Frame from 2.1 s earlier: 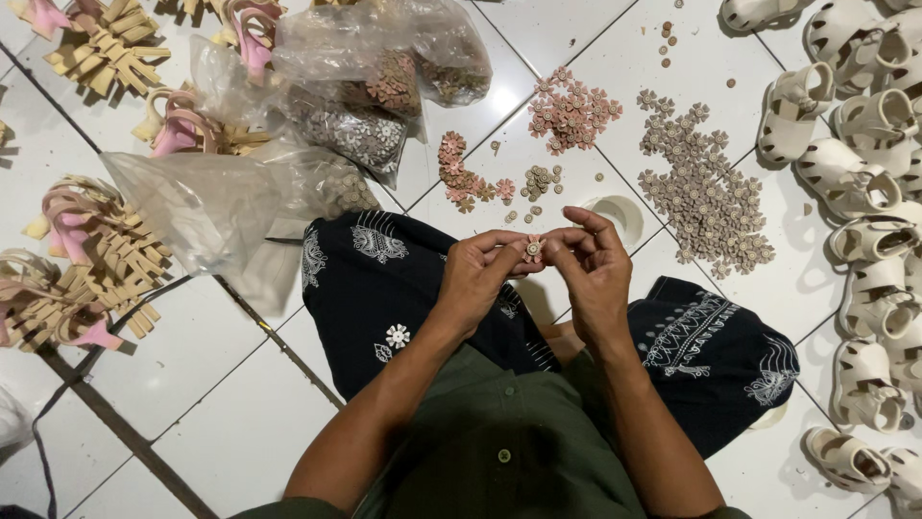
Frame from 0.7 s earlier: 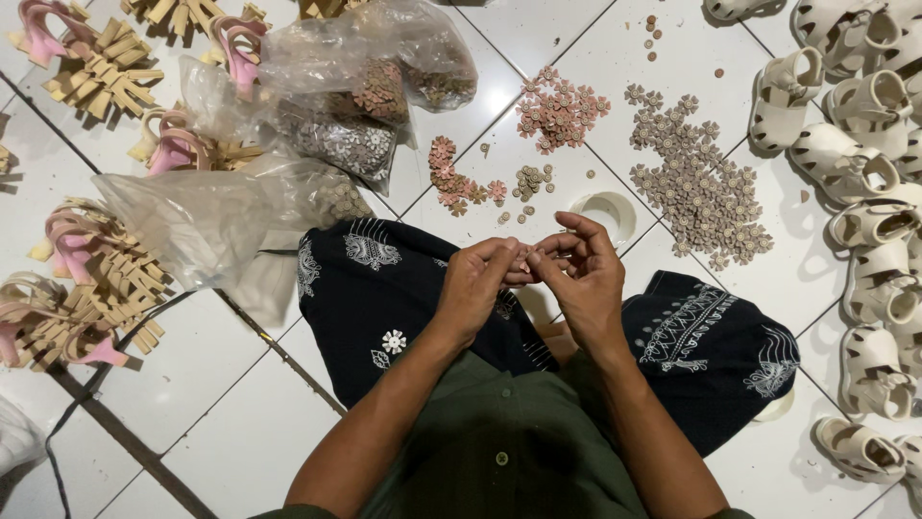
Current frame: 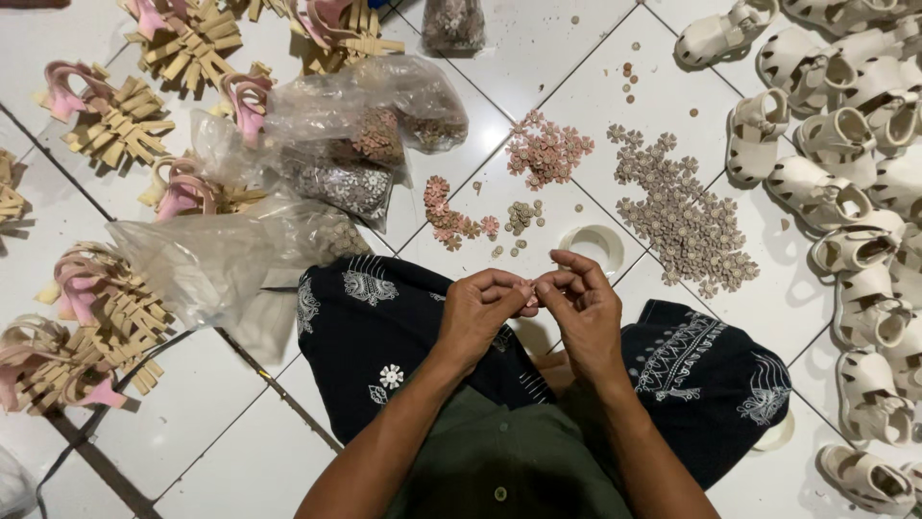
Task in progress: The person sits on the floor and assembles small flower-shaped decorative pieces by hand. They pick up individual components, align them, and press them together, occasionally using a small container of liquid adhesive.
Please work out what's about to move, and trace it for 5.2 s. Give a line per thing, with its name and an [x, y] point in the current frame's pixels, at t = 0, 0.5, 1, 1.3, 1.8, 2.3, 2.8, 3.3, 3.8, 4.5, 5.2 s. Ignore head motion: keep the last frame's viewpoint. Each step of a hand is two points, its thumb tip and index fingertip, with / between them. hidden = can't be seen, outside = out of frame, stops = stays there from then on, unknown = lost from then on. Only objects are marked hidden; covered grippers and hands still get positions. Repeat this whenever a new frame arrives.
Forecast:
right hand: [543, 285]/[553, 254] [537, 292]/[551, 258] [528, 298]/[543, 261] [539, 294]/[552, 261] [530, 301]/[553, 266] [528, 298]/[543, 267] [544, 287]/[561, 252] stops

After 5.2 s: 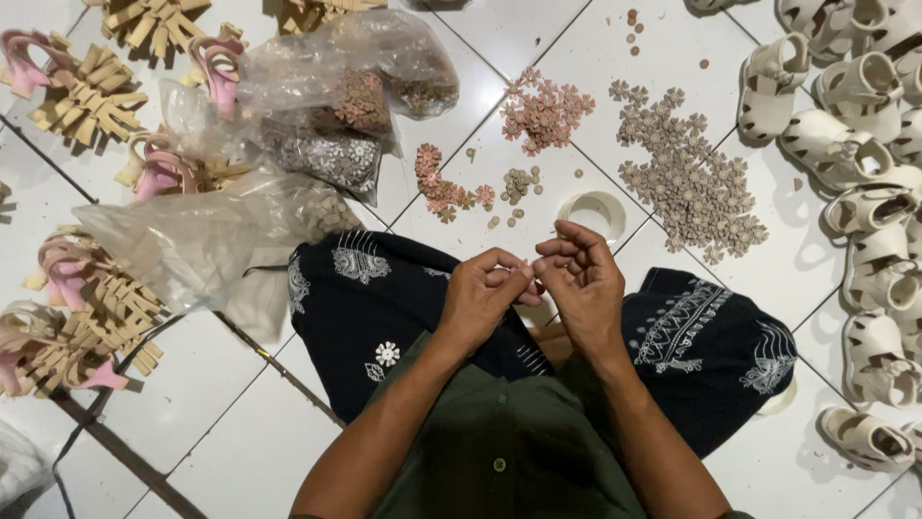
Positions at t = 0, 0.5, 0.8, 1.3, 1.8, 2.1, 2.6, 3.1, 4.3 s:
pink flower cutout with beige center: [530, 270] [564, 147] [567, 113] hidden hidden hidden hidden hidden hidden
pink flower cutout: [484, 195] [484, 195] [484, 195] [484, 195] [484, 195] [488, 193] [498, 228] [498, 254] [505, 263]
left hand: [529, 268]/[531, 275] [501, 252]/[499, 243] [474, 250]/[477, 243] [488, 243]/[487, 270] [447, 226]/[453, 248] [442, 223]/[459, 247] [492, 235]/[488, 218] [494, 244]/[499, 238] [499, 255]/[508, 260]
right hand: [541, 262]/[558, 225] [565, 147]/[581, 116] [573, 114]/[581, 87] [616, 210]/[626, 189] [534, 241]/[540, 218] [492, 195]/[502, 165] [505, 229]/[523, 178] [577, 244]/[601, 202] [511, 268]/[536, 220]

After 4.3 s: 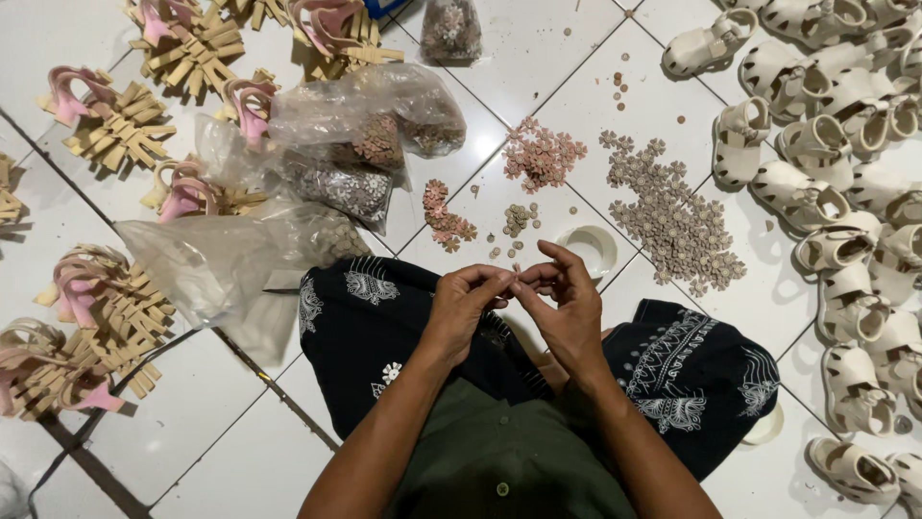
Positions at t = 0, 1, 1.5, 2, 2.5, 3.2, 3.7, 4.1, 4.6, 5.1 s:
pink flower cutout: [511, 281] [504, 302] [497, 285] [487, 283] [507, 279] [517, 279] [518, 282] [518, 281] [514, 283] [499, 278]
small white glue cup: [586, 252] [586, 252] [575, 235] stops
left hand: [505, 276]/[513, 281] [502, 287]/[508, 284] [492, 273]/[497, 271] [485, 275]/[490, 267] [500, 268]/[502, 264] [507, 274]/[514, 272] [510, 276]/[517, 275] [512, 278]/[518, 277] [502, 277]/[509, 276] [489, 271]/[495, 267]
right hand: [516, 287]/[539, 244] [533, 304]/[540, 274] [559, 257]/[583, 227] [548, 257]/[569, 244] [556, 267]/[564, 257] [529, 302]/[523, 276] [527, 303]/[518, 276] [528, 307]/[518, 279] [562, 301]/[564, 279] [528, 290]/[532, 267]

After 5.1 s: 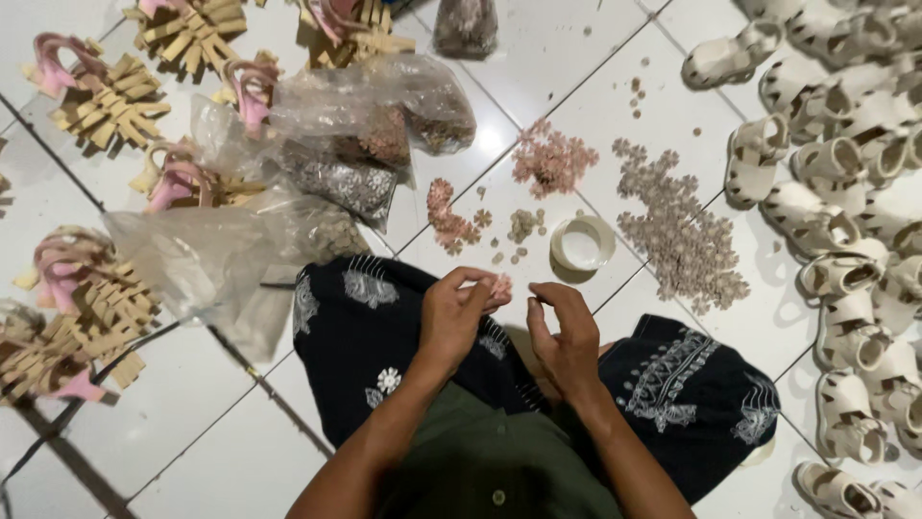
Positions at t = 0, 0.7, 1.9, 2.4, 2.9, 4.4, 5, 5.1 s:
pink flower cutout: [500, 287] [470, 283] [486, 284] [495, 283] [509, 276] [527, 298] [520, 299] [515, 297]
tiny beige disc: hidden hidden [535, 249] [538, 263] [522, 283] [529, 295] [520, 297] [515, 296]
left hand: [490, 280]/[496, 276] [458, 277]/[465, 276] [473, 278]/[480, 277] [482, 272]/[490, 271] [499, 273]/[504, 269] [517, 296]/[522, 290] [510, 291]/[521, 290] [505, 286]/[520, 291]
right hand: [530, 302]/[536, 280] [519, 258]/[522, 233] [534, 250]/[536, 242] [549, 261]/[561, 245] [528, 287]/[554, 268] [546, 286]/[553, 259] [539, 293]/[552, 259] [532, 296]/[548, 259]

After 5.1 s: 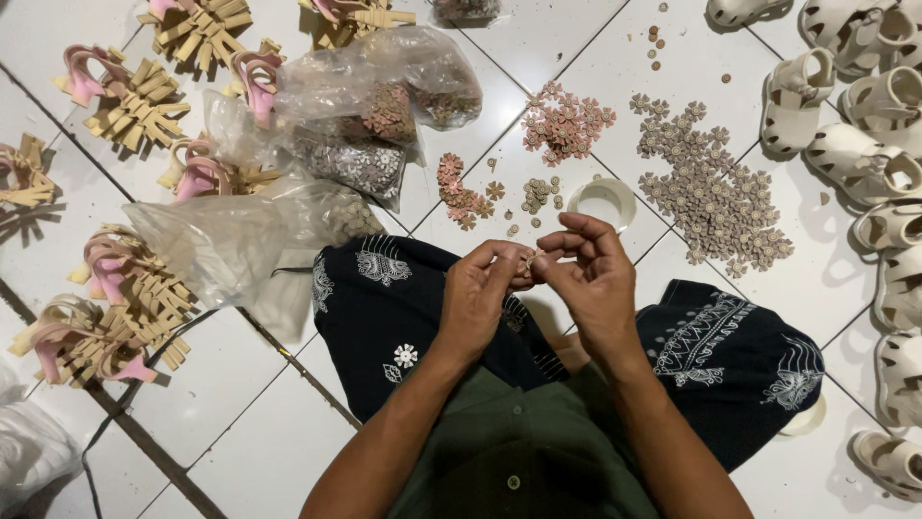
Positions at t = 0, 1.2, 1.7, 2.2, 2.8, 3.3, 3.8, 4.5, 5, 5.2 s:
pink flower cutout: [526, 262] [540, 259] [540, 267] [534, 268] [506, 236] [536, 225] [599, 149] hidden hidden hidden
pink flower cutout with brown back: [494, 190] [494, 190] [494, 190] [494, 190] [494, 190] [494, 190] [494, 190] [494, 190] [500, 189] [517, 211]
tiny beige disc: [526, 261] [540, 259] [540, 267] [524, 252] [506, 236] hidden hidden hidden hidden hidden
left hand: [514, 251]/[532, 256] [523, 253]/[532, 255] [526, 263]/[531, 262] [533, 270]/[530, 257] [475, 219]/[496, 210] [488, 215]/[506, 211] [502, 246]/[517, 246] [489, 250]/[486, 246] [468, 236]/[468, 235] [482, 236]/[484, 264]
right hand: [543, 260]/[560, 221] [560, 257]/[569, 227] [560, 257]/[566, 230] [544, 263]/[558, 227] [532, 217]/[536, 187] [545, 220]/[554, 181] [604, 137]/[611, 118] [533, 221]/[550, 192] [502, 201]/[507, 172] [527, 224]/[537, 185]

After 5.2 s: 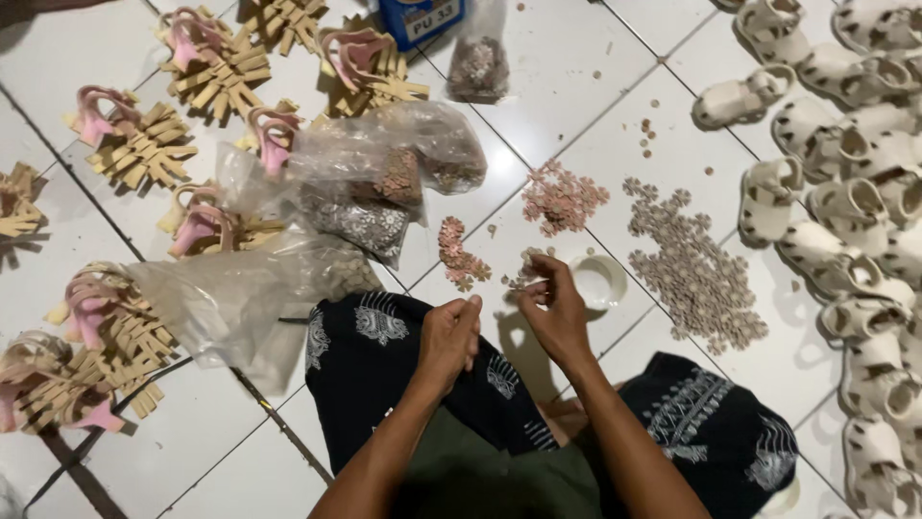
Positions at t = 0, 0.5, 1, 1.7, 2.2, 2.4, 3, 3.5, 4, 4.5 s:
pink flower cutout with brown back: [516, 284] [530, 353] [509, 340] [508, 330] [521, 333] [525, 335] [526, 337] [515, 330] [475, 325] [474, 320]
left hand: [479, 301]/[478, 328] [521, 335]/[536, 338] [499, 329]/[506, 322] [494, 325]/[504, 320] [510, 329]/[520, 320] [514, 329]/[524, 320] [518, 337]/[526, 328] [502, 326]/[512, 319] [464, 324]/[474, 318] [463, 320]/[475, 314]
right hand: [524, 293]/[534, 258] [543, 360]/[542, 339] [569, 310]/[592, 285] [577, 309]/[595, 306] [535, 358]/[528, 335] [535, 360]/[526, 336] [537, 361]/[528, 337] [585, 339]/[601, 312] [532, 293]/[536, 271] [510, 301]/[512, 277]

